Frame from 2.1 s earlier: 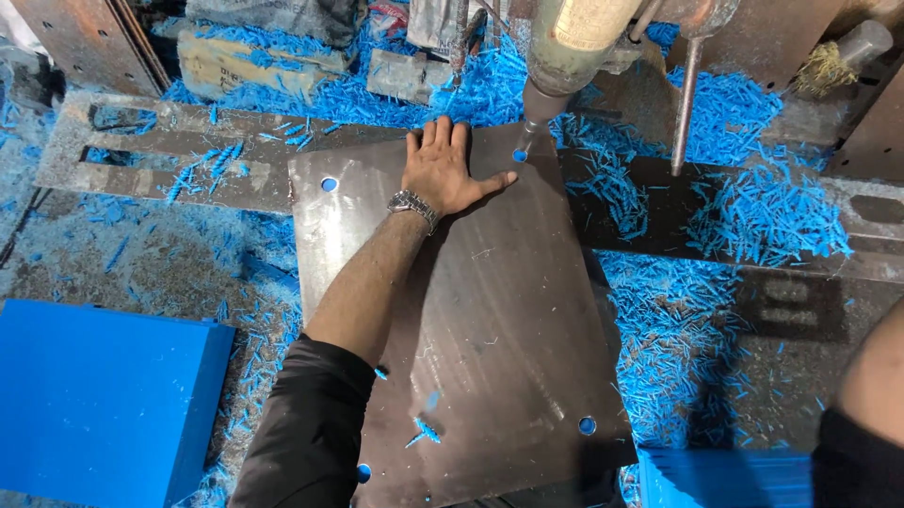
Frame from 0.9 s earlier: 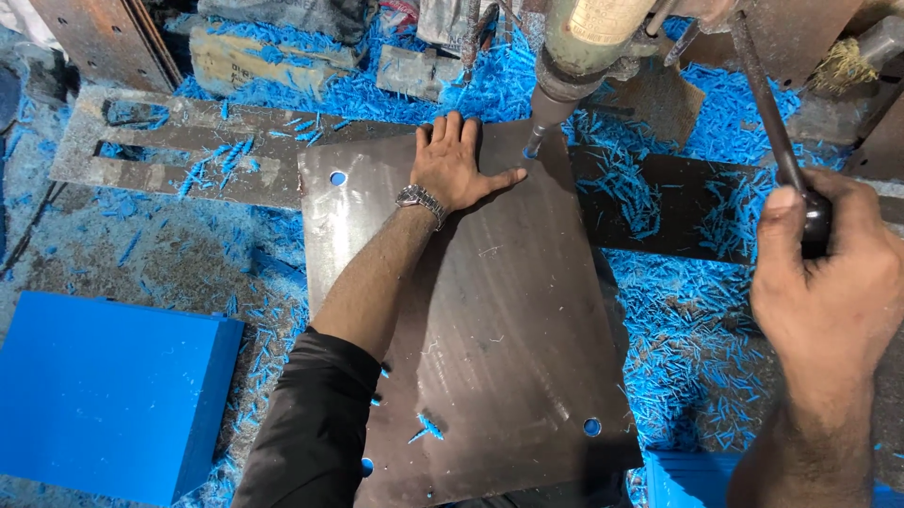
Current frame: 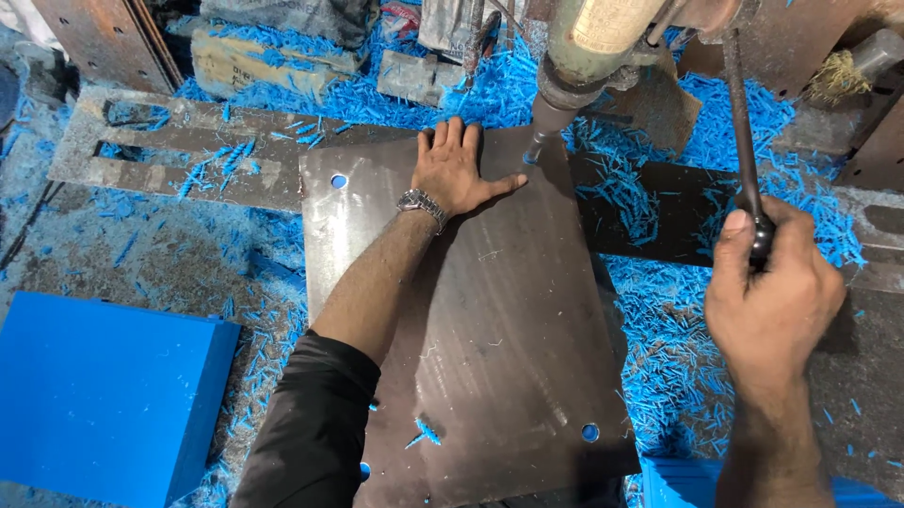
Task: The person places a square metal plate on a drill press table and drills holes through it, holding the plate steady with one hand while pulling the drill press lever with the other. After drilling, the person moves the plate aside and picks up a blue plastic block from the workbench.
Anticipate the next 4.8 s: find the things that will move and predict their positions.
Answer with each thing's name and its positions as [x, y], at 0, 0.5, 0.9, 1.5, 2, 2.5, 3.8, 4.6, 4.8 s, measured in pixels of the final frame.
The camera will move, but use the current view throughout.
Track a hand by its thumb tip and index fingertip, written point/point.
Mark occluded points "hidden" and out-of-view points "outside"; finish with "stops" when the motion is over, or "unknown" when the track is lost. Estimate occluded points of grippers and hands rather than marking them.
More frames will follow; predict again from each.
drill press feed lever: [743, 130] [733, 134] [728, 134] [721, 132] [713, 132] [707, 138] [694, 126] [684, 120] [685, 118]
right hand: [738, 217]/[761, 204] [720, 222]/[742, 207] [714, 222]/[733, 209] [701, 222]/[716, 207] [689, 221]/[706, 210] [677, 212]/[692, 211] [647, 202]/[674, 198] [639, 182]/[663, 179] [639, 178]/[665, 175]

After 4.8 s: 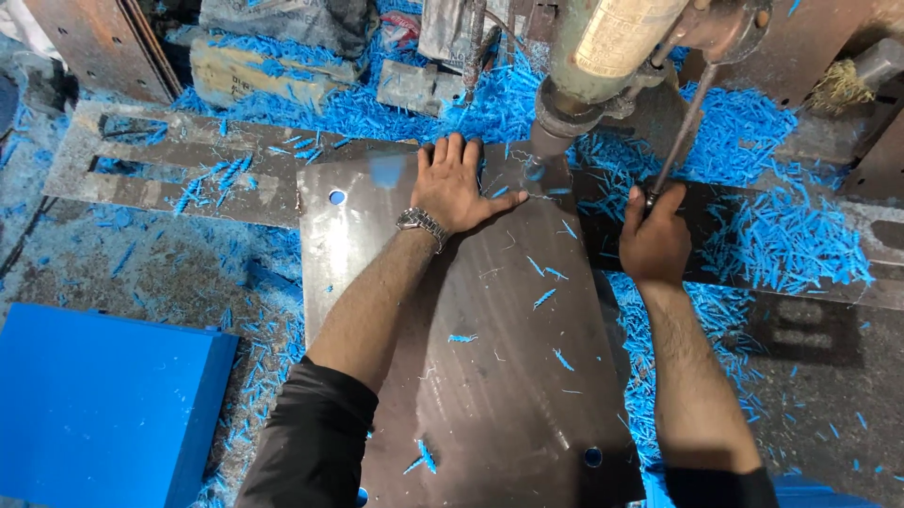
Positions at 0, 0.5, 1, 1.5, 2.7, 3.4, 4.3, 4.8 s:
drill press feed lever: [684, 131] [679, 123] [675, 117] [674, 115] [667, 89] [673, 83] [670, 81] hidden
right hand: [636, 193]/[664, 189] [631, 178]/[664, 173] [625, 162]/[667, 158] [625, 152]/[666, 145] [631, 116]/[671, 99] [615, 112]/[663, 89] [656, 68]/[649, 50] unknown

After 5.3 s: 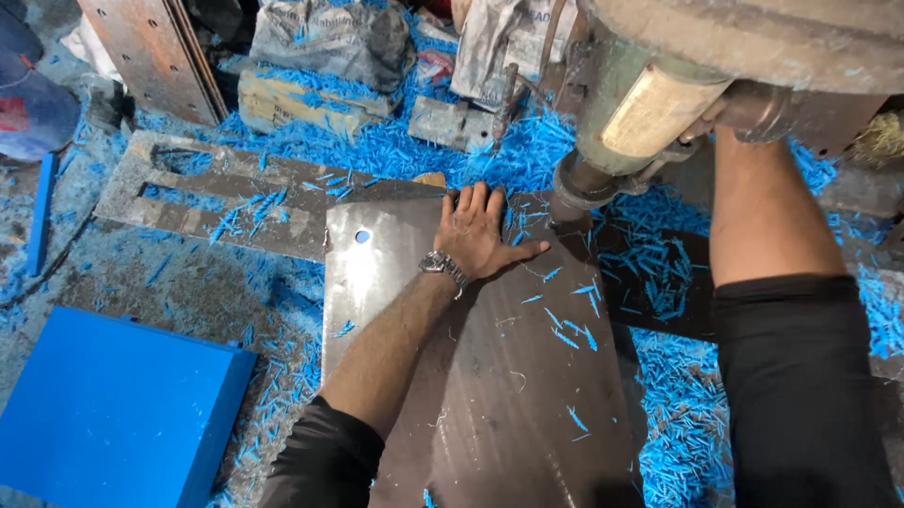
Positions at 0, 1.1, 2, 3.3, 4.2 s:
square metal plate with corner holes: [479, 371] [480, 378] [489, 398] [441, 412] [397, 411]
left hand: [544, 251]/[499, 196] [553, 260]/[508, 203] outside outside [253, 482]/[192, 467]
right hand: [661, 23]/[679, 28] outside/[883, 190] [737, 416]/[729, 415] [619, 469]/[649, 461] [506, 289]/[512, 251]

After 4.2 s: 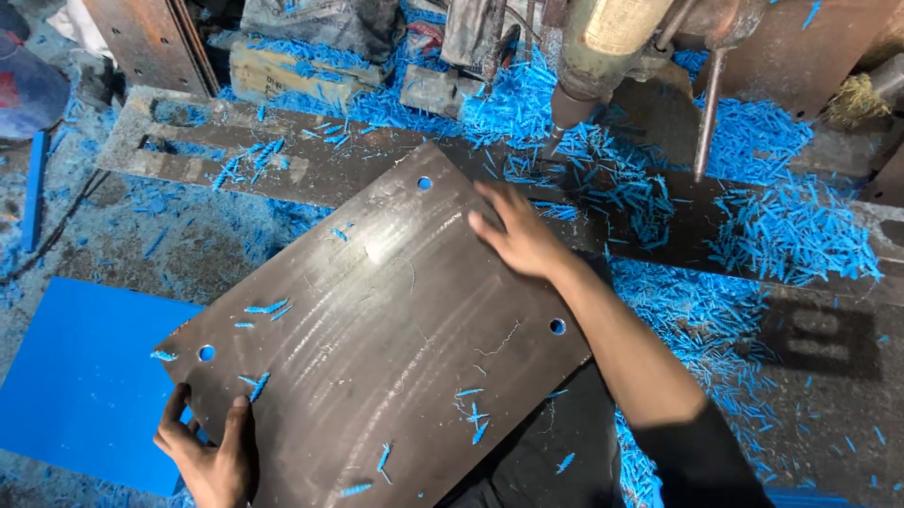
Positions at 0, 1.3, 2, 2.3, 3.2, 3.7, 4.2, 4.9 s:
square metal plate with corner holes: [379, 346] [401, 339] [420, 329] [450, 308] [452, 301] [447, 316] stops
left hand: [243, 406]/[183, 393] [229, 404]/[202, 390] [249, 341]/[237, 315] [284, 297]/[269, 272] [303, 274]/[255, 249] [539, 199]/[492, 134] [550, 200]/[498, 145] [550, 193]/[500, 144]
right hand: [476, 221]/[482, 189] [584, 356]/[594, 329] [587, 432]/[603, 369] [621, 410]/[630, 356] [610, 410]/[626, 355] [606, 417]/[626, 356] [612, 422]/[632, 363] [658, 381]/[687, 316]

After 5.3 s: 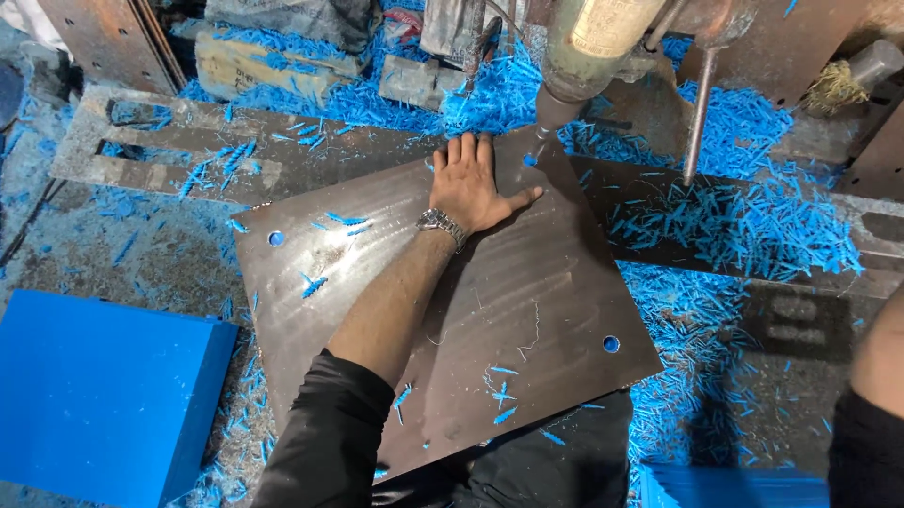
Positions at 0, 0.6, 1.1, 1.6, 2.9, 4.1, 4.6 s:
drill press feed lever: [739, 115] [791, 124] [753, 135] [748, 135] [728, 138] [713, 139] [703, 136]

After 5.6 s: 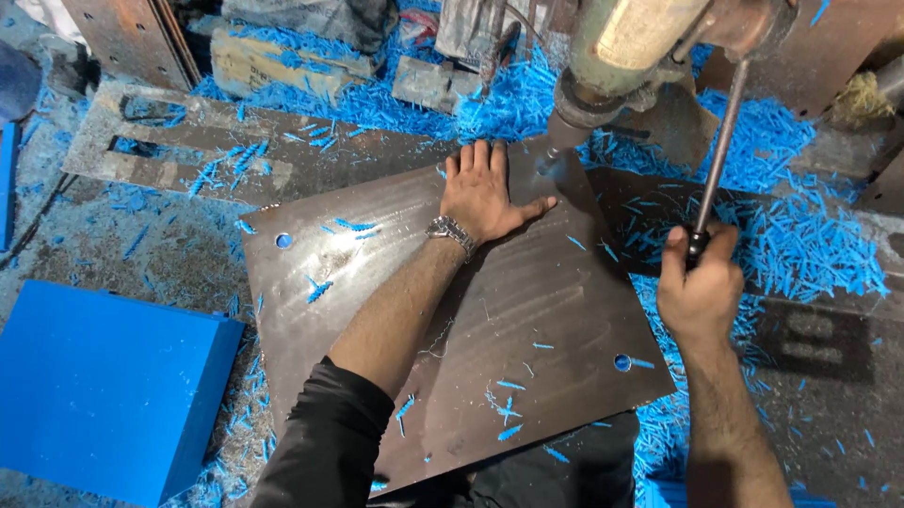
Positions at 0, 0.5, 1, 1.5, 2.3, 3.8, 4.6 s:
drill press feed lever: [722, 148] [714, 148] [717, 144] [719, 142] [715, 136] [712, 98] [706, 88]
right hand: [676, 237]/[701, 233] [666, 225]/[686, 222] [663, 224]/[685, 224] [658, 206]/[687, 204] [658, 187]/[691, 187] [652, 143]/[685, 137] [655, 116]/[691, 95]

